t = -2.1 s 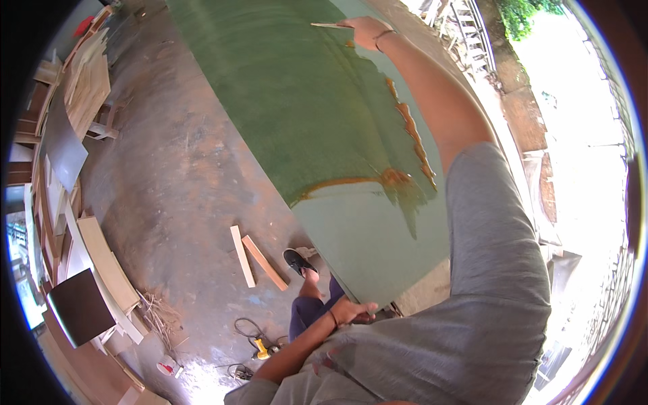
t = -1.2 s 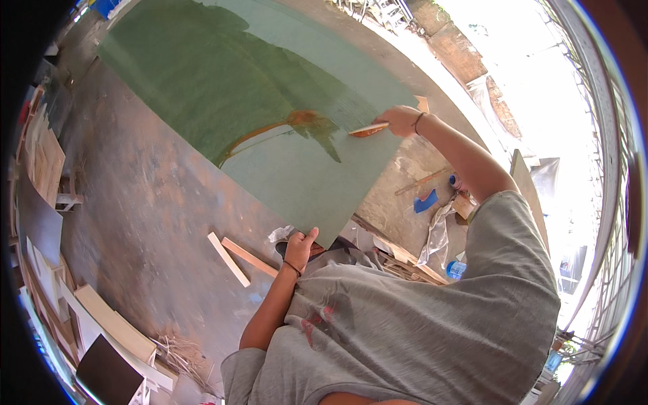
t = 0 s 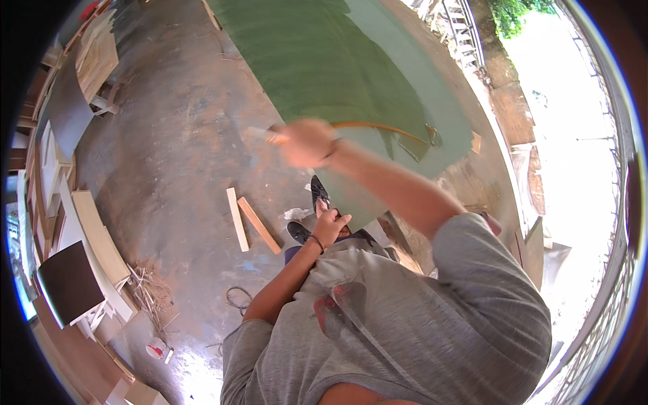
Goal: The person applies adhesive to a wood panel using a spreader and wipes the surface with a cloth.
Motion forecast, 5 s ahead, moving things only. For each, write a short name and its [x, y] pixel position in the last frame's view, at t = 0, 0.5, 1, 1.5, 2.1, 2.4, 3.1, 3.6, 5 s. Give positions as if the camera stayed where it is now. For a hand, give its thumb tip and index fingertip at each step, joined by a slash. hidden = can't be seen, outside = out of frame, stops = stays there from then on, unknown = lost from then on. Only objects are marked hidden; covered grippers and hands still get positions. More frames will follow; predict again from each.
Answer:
white plastic glue spreader: [263, 134] [310, 127] [389, 131] [358, 138] [416, 122] [434, 157] [419, 129] [414, 224] [354, 227]
green laminate sheet coated with glue: [329, 66] [342, 75] [347, 84] [353, 87] [357, 87] [362, 92] [368, 94] [368, 99] [352, 94]
left hand: [348, 217]/[349, 218] [352, 221]/[354, 222] [353, 221]/[357, 222] [352, 219]/[354, 219] [353, 215]/[353, 212] [352, 216]/[353, 211] [352, 215]/[354, 212] [352, 214]/[357, 212] [328, 216]/[348, 216]
right hand: [298, 145]/[290, 138] [331, 151]/[320, 142] [397, 150]/[387, 139] [386, 162]/[366, 148] [438, 131]/[421, 123] [454, 165]/[436, 158] [440, 140]/[425, 129] [443, 215]/[425, 210] [376, 229]/[359, 223]

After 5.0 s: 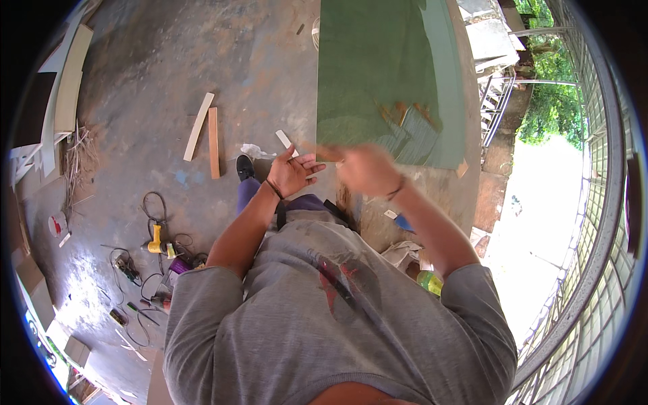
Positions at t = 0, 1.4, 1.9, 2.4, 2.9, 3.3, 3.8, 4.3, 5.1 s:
white plastic glue spreader: [324, 152] [434, 140] [350, 134] [353, 106] [435, 52] [416, 88] [380, 129] [290, 121] [410, 140]
green laminate sheet coated with glue: [383, 56] [387, 65] [383, 66] [387, 52] [391, 39] [389, 53] [386, 48] [382, 46] [384, 52]
left hand: [294, 144]/[315, 153] [240, 167]/[253, 171] [289, 147]/[310, 155] [287, 147]/[307, 156] [300, 170]/[307, 161] [300, 174]/[311, 164] [301, 177]/[315, 164] [297, 185]/[313, 171] [285, 159]/[291, 143]
right hand: [346, 165]/[331, 150] [435, 162]/[435, 152] [347, 161]/[351, 156] [367, 140]/[363, 125] [441, 76]/[437, 59] [422, 106]/[420, 99] [387, 143]/[380, 133] [298, 144]/[298, 139] [422, 161]/[418, 143]

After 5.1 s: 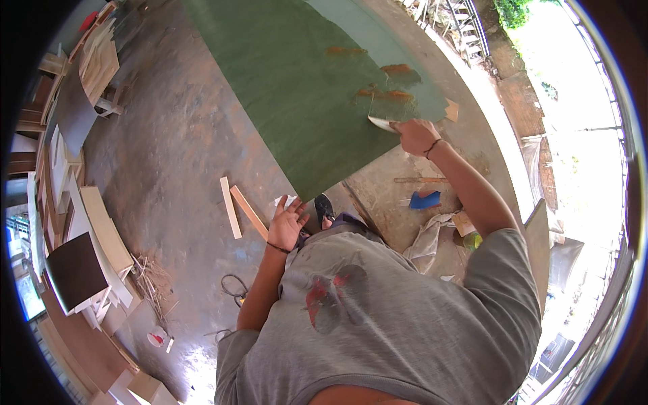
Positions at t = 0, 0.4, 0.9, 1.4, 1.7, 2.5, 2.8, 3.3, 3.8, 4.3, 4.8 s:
white plastic glue spreader: [384, 125] [324, 159] [338, 150] [441, 106] [430, 117] [283, 226] [227, 246] [227, 104] [216, 77] [213, 87] [212, 88]
green laminate sheet coated with glue: [304, 71] [312, 79] [309, 66] [295, 38] [291, 36] [203, 97] [182, 111] [148, 112] [153, 81] [159, 74] [179, 57]
left hand: [289, 212]/[288, 195] [272, 190]/[292, 184] [274, 194]/[298, 188] [264, 198]/[289, 190] [242, 209]/[268, 196] [212, 256]/[231, 231] [217, 252]/[216, 231] [164, 270]/[158, 259] [137, 264]/[137, 256] [109, 228]/[113, 219] [80, 167]/[85, 159]
right hand: [406, 136]/[393, 121] [335, 179]/[335, 172] [358, 162]/[356, 153] [450, 100]/[443, 99] [439, 108]/[433, 108] [295, 214]/[284, 213] [235, 234]/[225, 236] [239, 97]/[232, 95] [225, 69]/[226, 68] [219, 84]/[223, 83] [215, 89]/[222, 86]

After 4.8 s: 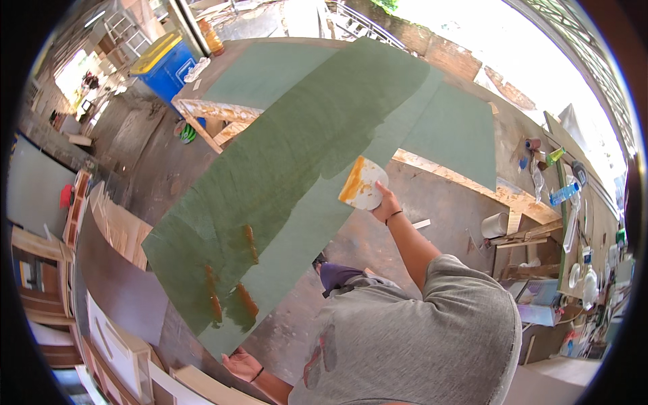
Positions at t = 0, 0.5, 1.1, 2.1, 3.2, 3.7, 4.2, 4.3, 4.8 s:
white plastic glue spreader: [363, 184] [352, 154] [343, 162] [346, 167] [246, 82] [211, 92] [177, 105] [208, 88] [225, 94]
green laminate sheet coated with glue: [296, 172] [290, 135] [306, 120] [344, 124] [343, 117] [343, 110] [346, 114] [342, 110] [335, 109]
left hand: [222, 356]/[219, 343] [163, 275]/[166, 265] [155, 197]/[162, 192] [186, 122]/[194, 123] [204, 118]/[208, 119] [199, 121]/[203, 114] [202, 124]/[204, 117] [197, 124]/[199, 119] [192, 121]/[202, 118]
right hand: [376, 181]/[368, 178] [363, 155]/[362, 153] [349, 167]/[351, 163] [350, 172]/[355, 170] [243, 88]/[248, 84] [209, 98]/[212, 94] [181, 105]/[182, 100] [205, 97]/[207, 90] [224, 100]/[225, 96]

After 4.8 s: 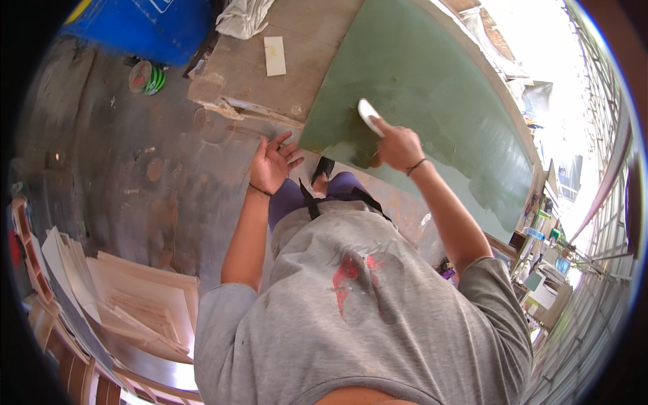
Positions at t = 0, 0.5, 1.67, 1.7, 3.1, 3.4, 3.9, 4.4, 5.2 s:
white plastic glue spreader: [371, 116] [406, 126] [444, 145] [443, 142] [470, 177] [430, 236] [449, 240] [458, 239] [455, 165]
left hand: [263, 138]/[288, 133] [243, 215]/[256, 208] [314, 264]/[317, 257] [316, 264]/[320, 258] [355, 277]/[355, 272] [367, 274]/[364, 271] [383, 272]/[380, 268] [387, 264]/[383, 260] [386, 270]/[385, 266]
right hand: [382, 142]/[370, 119] [412, 141]/[398, 122] [447, 153]/[436, 139] [447, 153]/[437, 140] [474, 189]/[465, 180] [451, 224]/[440, 219] [463, 233]/[454, 229] [471, 234]/[464, 229] [471, 163]/[460, 160]

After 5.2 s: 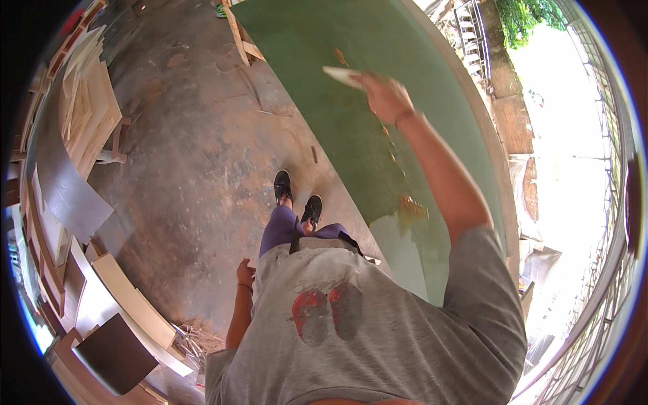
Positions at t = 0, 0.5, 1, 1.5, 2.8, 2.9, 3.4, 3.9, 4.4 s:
white plastic glue spreader: [344, 77] [310, 44] [417, 205] [319, 130] [344, 251] [380, 228] [405, 251] [433, 275] [432, 281]
left hand: [244, 258]/[249, 258] [240, 283]/[242, 281] [225, 196]/[231, 202] [218, 213]/[222, 218] [258, 272]/[258, 270] [260, 269]/[261, 269] [266, 304]/[267, 302] [282, 314]/[283, 313] [301, 314]/[300, 313]
right hand: [372, 90]/[355, 77] [337, 46]/[318, 44] [428, 219]/[413, 204] [333, 152]/[328, 145] [365, 267]/[362, 254] [394, 257]/[391, 243] [412, 269]/[407, 253] [429, 289]/[426, 277] [427, 298]/[426, 287]

